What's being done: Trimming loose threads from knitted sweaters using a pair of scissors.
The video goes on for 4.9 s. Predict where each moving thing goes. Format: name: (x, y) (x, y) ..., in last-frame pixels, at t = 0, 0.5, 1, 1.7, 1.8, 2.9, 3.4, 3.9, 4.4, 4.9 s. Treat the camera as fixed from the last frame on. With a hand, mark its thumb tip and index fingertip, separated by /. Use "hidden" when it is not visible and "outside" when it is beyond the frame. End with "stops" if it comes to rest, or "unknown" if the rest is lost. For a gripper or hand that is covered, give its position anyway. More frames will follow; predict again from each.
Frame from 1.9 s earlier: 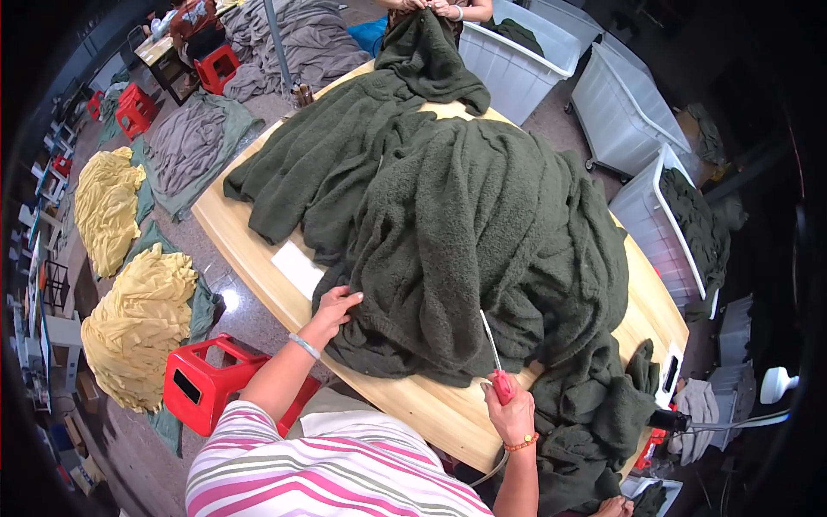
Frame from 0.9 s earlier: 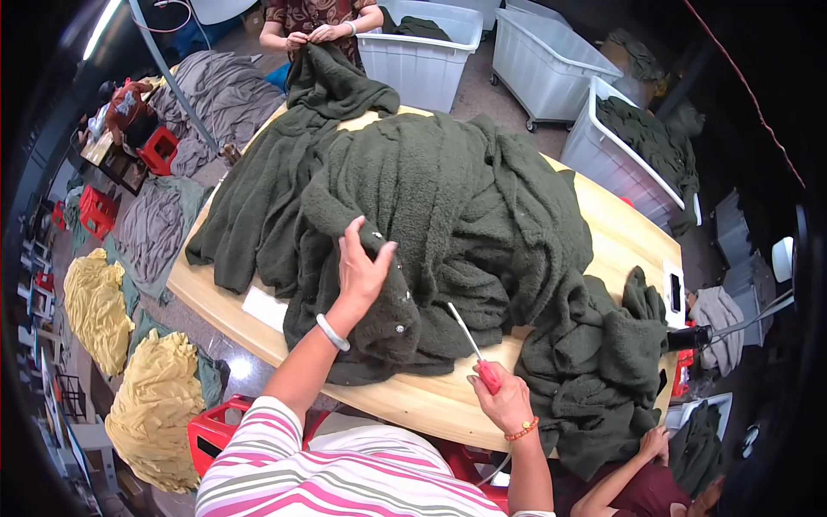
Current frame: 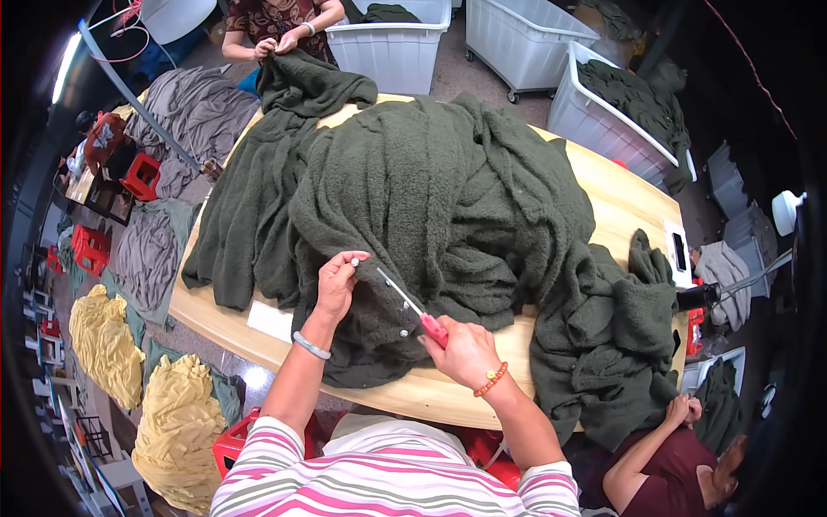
red-handled tool with long metal tip: (424, 317) (449, 334) (439, 339) (438, 348) (439, 346) (448, 356) (458, 359) (468, 348) (460, 375) (456, 371)
dark green buttoned knit sweater: (375, 233) (375, 237) (370, 240) (376, 252) stops
left hand: (355, 267)/(365, 255) (387, 290)/(374, 262) (366, 289)/(366, 274) (379, 299)/(373, 283) (379, 297)/(374, 282) (395, 317)/(394, 310) (392, 313)/(391, 310) (395, 331)/(391, 310) (398, 334)/(394, 327) (395, 331)/(391, 322)
right hand: (421, 345)/(435, 340) (447, 353)/(459, 350) (442, 359)/(456, 354) (440, 371)/(452, 365) (441, 370)/(453, 365) (451, 374)/(461, 366) (458, 377)/(473, 375) (467, 368)/(480, 363) (463, 392)/(475, 386) (460, 392)/(472, 387)

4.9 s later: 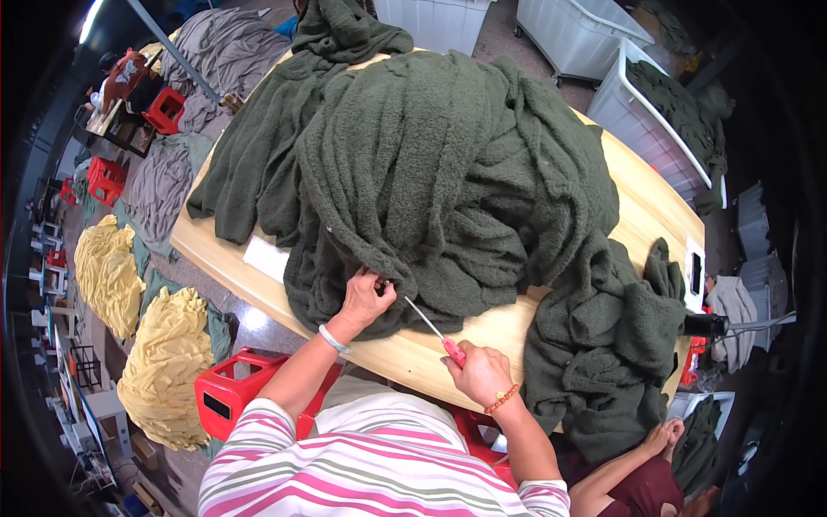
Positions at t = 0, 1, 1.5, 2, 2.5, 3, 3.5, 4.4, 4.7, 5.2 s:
red-handled tool with long metal tip: (445, 340) (509, 349) (468, 344) (459, 349) (454, 351) (455, 350) (463, 316) (531, 344) (506, 367) (496, 365)
dark green buttoned knit sweater: (381, 200) (414, 183) (404, 175) (402, 176) (394, 181) (388, 186) (406, 185) (417, 177) stops
left hand: (389, 287)/(387, 276) (433, 240)/(432, 253) (430, 254)/(438, 254) (423, 253)/(433, 254) (413, 279)/(417, 282) (410, 286)/(414, 287) (455, 323)/(464, 318) (480, 292)/(481, 295) (476, 294)/(479, 295) (458, 311)/(463, 291)
right hand: (444, 364)/(458, 360) (492, 365)/(500, 362) (467, 366)/(478, 365) (459, 369)/(470, 367) (453, 370)/(467, 370) (452, 372)/(464, 371) (458, 339)/(460, 314) (521, 359)/(529, 350) (497, 387)/(505, 387) (491, 381)/(500, 385)

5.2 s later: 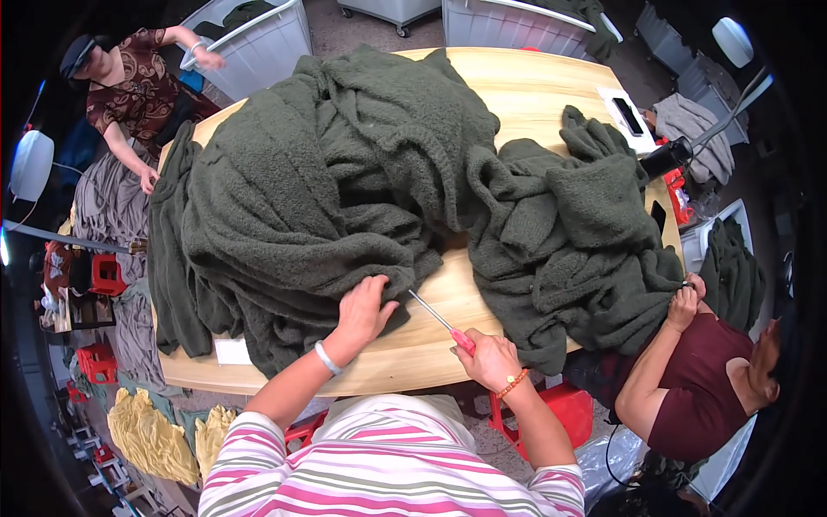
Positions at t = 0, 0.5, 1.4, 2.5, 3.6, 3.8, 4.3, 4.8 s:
red-handled tool with long metal tip: (454, 332) (439, 344) (452, 331) (446, 347) (450, 342) (438, 338) (419, 339) (459, 335)
dark green buttoned knit sweater: (278, 220) (275, 222) (272, 220) (277, 226) (291, 227) (256, 236) (277, 232) (323, 275)
left hand: (392, 304)/(384, 285) (390, 305)/(383, 305) (390, 300)/(398, 293) (381, 316)/(383, 314) (286, 323)/(283, 317) (119, 281)/(117, 271) (237, 278)/(234, 246) (343, 482)/(372, 482)
right hand: (457, 350)/(470, 347) (450, 358)/(463, 355) (453, 354)/(466, 351) (448, 372)/(459, 363) (446, 361)/(460, 358) (440, 357)/(453, 352) (421, 358)/(437, 352) (378, 369)/(370, 342)

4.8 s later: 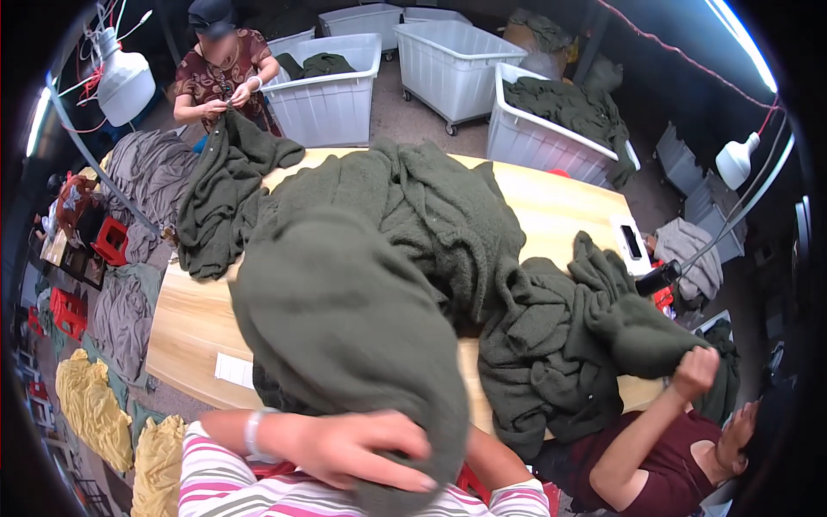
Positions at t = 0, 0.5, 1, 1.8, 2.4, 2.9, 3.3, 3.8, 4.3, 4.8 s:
red-handled tool with long metal tip: (460, 405) (493, 406) (522, 406) (485, 436) (420, 407) (381, 400) (374, 403) (356, 381) (344, 380) (342, 362)
dark green buttoned knit sweater: (355, 330) (556, 357) stops
dark green buttoned knit sweater: (452, 220) (452, 220) (456, 214) (355, 247) (345, 263) (344, 265) (344, 264) (342, 259) stops
left hand: (384, 484)/(418, 480) (478, 389)/(492, 372) (448, 218)/(444, 226) (276, 330)/(278, 314) (317, 326)/(318, 319) (327, 357)/(329, 351) (323, 361)/(325, 354) (304, 331)/(305, 333) (298, 334)/(298, 338) (295, 296)/(291, 299)
right hand: (396, 415)/(391, 392) (533, 394)/(551, 372) (508, 421)/(517, 409) (475, 453)/(490, 448) (417, 427)/(423, 412) (383, 417)/(391, 404) (379, 419)/(388, 411) (360, 398)/(368, 389) (349, 396)/(359, 390) (342, 379)/(349, 368)

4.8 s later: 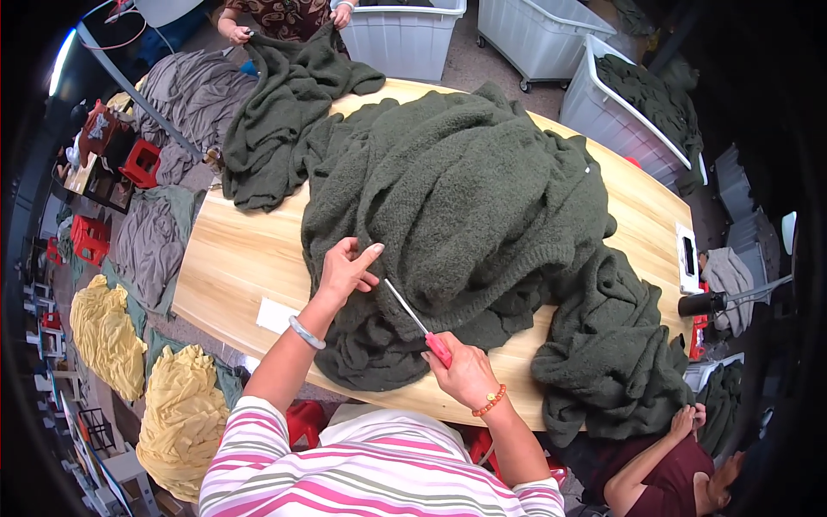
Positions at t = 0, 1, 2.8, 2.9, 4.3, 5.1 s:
red-handled tool with long metal tip: (429, 335) (413, 321) (527, 397) (531, 399) (519, 353) (474, 305)
dark green buttoned knit sweater: (459, 217) (457, 217) (487, 201) (487, 200) (488, 192) (470, 189)
left hand: (378, 249)/(369, 249) (362, 268)/(371, 265) (525, 275)/(512, 249) (528, 268)/(514, 246) (379, 192)/(378, 181) (402, 220)/(398, 201)
right hand: (428, 355)/(435, 343) (416, 342)/(426, 332) (520, 411)/(526, 403) (523, 413)/(528, 405) (510, 376)/(515, 364) (469, 333)/(478, 318)

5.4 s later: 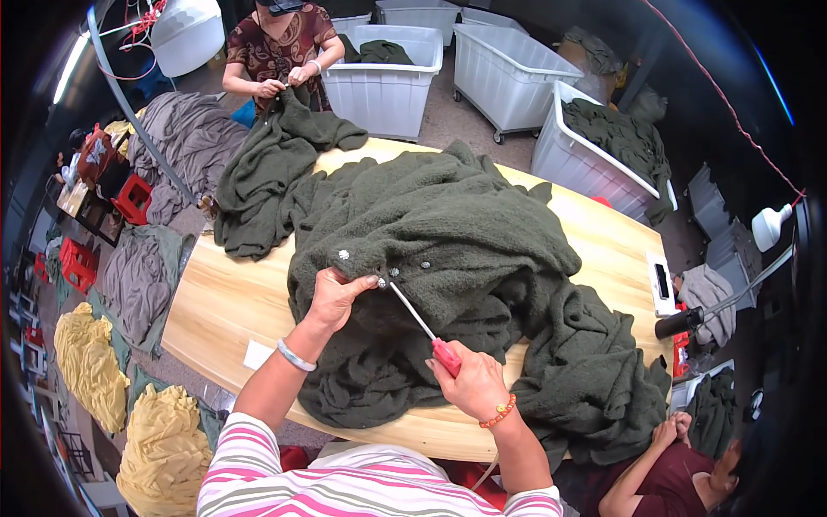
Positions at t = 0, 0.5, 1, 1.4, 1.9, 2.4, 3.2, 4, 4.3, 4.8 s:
red-handled tool with long metal tip: (434, 340) (439, 342) (457, 337) (440, 351) (443, 345) (481, 347) (486, 362) (486, 361) (486, 365) (482, 378)
dark green buttoned knit sweater: (437, 239) (439, 236) (437, 237) (437, 238) (436, 238) (442, 240) (459, 239) (454, 240) stops
left hand: (373, 279)/(371, 262) (357, 255)/(359, 250) (405, 279)/(403, 267) (401, 292)/(403, 278) (402, 297)/(406, 285) (434, 294)/(434, 289) (437, 289)/(438, 280) (436, 304)/(439, 287) (439, 310)/(443, 291) (435, 317)/(440, 302)
right hand: (432, 365)/(441, 354) (432, 364)/(439, 351) (450, 361)/(459, 352) (442, 370)/(452, 361) (441, 370)/(451, 361) (472, 368)/(478, 360) (481, 382)/(488, 373) (479, 384)/(487, 375) (483, 383)/(490, 374) (481, 394)/(489, 385)

